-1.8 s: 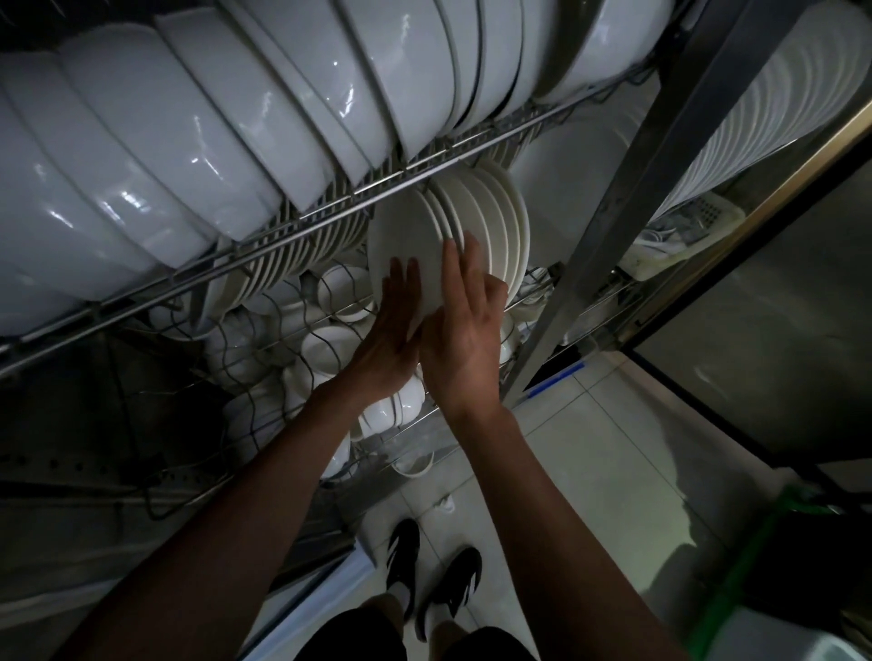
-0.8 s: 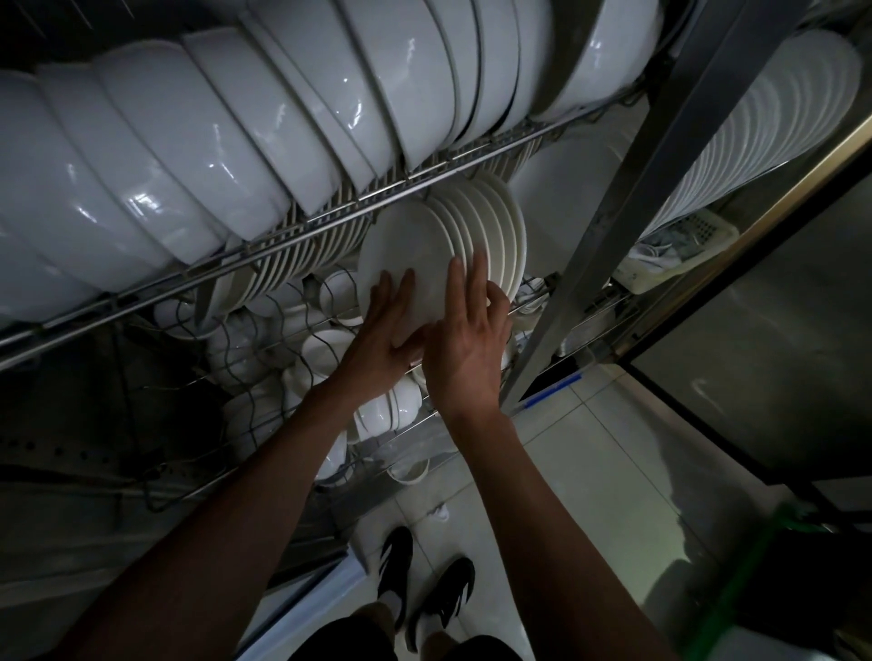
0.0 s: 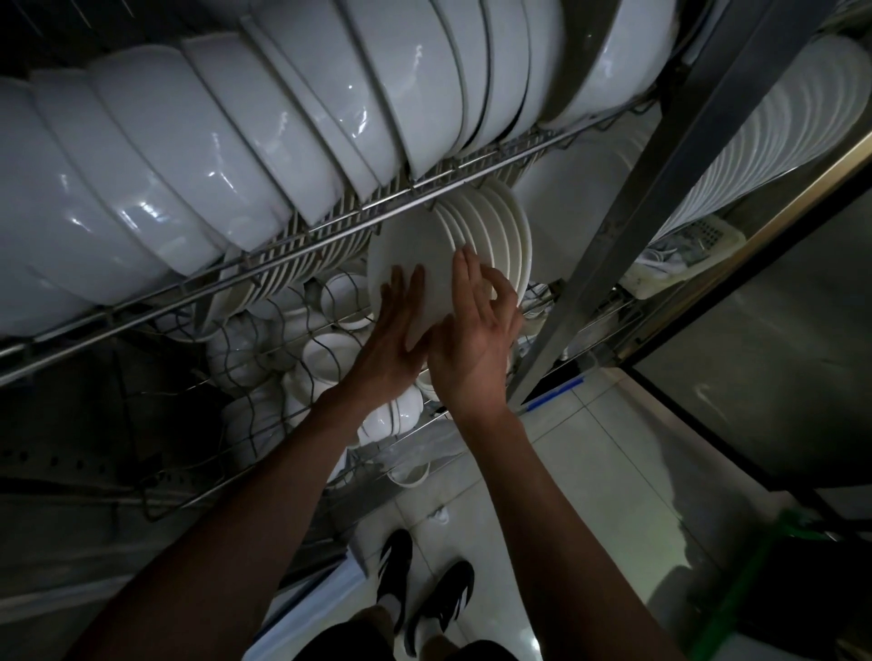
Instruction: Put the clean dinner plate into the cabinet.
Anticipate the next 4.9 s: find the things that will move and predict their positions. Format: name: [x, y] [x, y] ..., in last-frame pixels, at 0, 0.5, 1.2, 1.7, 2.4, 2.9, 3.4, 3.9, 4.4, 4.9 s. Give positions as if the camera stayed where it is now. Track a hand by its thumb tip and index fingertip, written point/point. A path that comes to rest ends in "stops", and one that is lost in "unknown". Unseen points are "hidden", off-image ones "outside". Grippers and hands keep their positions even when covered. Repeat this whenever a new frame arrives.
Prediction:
left hand: [441, 325]/[413, 267] [439, 334]/[401, 272] [435, 345]/[406, 280] [426, 354]/[397, 290] [410, 331]/[405, 298] [442, 338]/[439, 295] [513, 502]/[522, 432] outside unknown
right hand: [457, 331]/[471, 253] [462, 325]/[462, 257] [467, 338]/[467, 266] [444, 337]/[430, 290] [458, 337]/[468, 288] [492, 357]/[504, 308] [573, 551]/[595, 494] outside unknown

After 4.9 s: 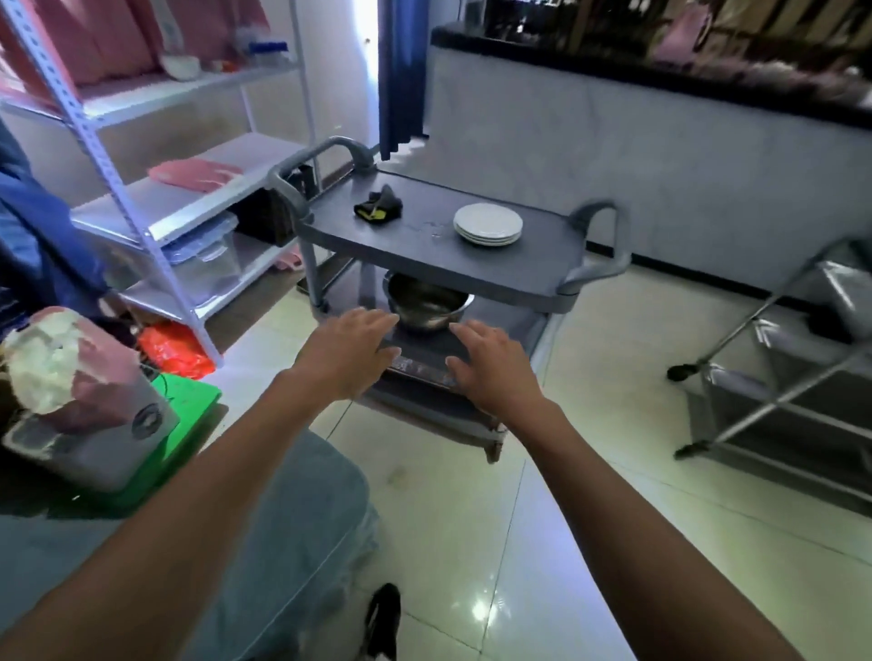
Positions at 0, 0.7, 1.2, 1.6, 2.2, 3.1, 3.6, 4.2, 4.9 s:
white dinner plates (second stack): [488, 223] [488, 223] [488, 223] [488, 223] [489, 227] [515, 208] [586, 211] [706, 354] [809, 653]
left hand: [396, 346]/[397, 318] [459, 246]/[457, 229] [483, 219]/[480, 208] [477, 213]/[471, 205] [473, 210]/[470, 212] [495, 191]/[506, 177] [568, 186]/[587, 171] [690, 319]/[744, 310] [836, 610]/outside
right hand: [449, 358]/[452, 322] [493, 266]/[504, 251] [510, 233]/[518, 227] [513, 229]/[520, 231] [506, 230]/[515, 227] [525, 209]/[545, 205] [602, 218]/[632, 214] [713, 370]/[792, 396] [788, 653]/outside

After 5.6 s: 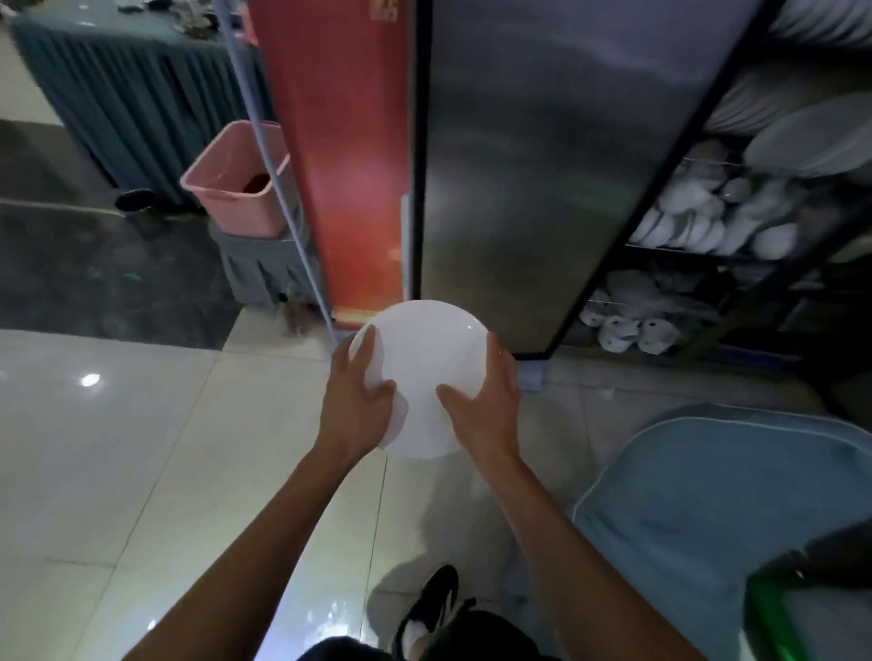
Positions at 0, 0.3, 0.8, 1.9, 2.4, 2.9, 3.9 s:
white dinner plates (second stack): [422, 377] [509, 323] [611, 256] [783, 186] [811, 150] [824, 123] [810, 121]
left hand: [388, 381]/[365, 328] [475, 324]/[466, 272] [582, 252]/[591, 207] [753, 184]/[773, 148] [776, 152]/[794, 117] [782, 131]/[797, 88] [772, 132]/[780, 96]
right hand: [445, 385]/[493, 335] [528, 339]/[583, 300] [623, 274]/[691, 254] [792, 201]/[861, 195] [820, 164]/outside [831, 140]/outside [819, 138]/[859, 115]

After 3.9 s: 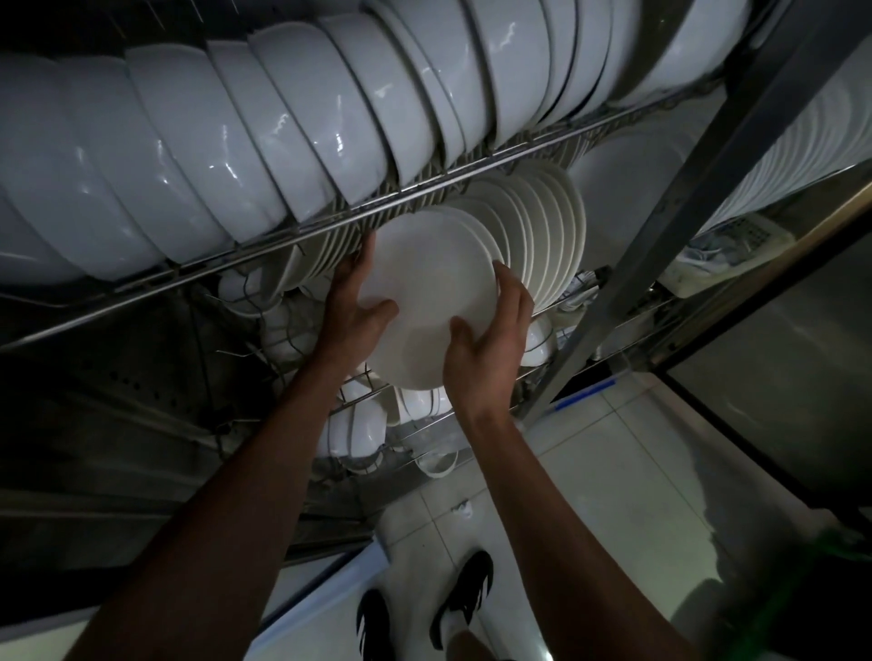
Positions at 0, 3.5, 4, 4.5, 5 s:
white dinner plates (second stack): [428, 296] [435, 277] [434, 278] [431, 280] [422, 287]
left hand: [390, 309]/[370, 232] [429, 327]/[412, 293] [437, 322]/[419, 283] [432, 327]/[412, 292] [416, 330]/[401, 301]

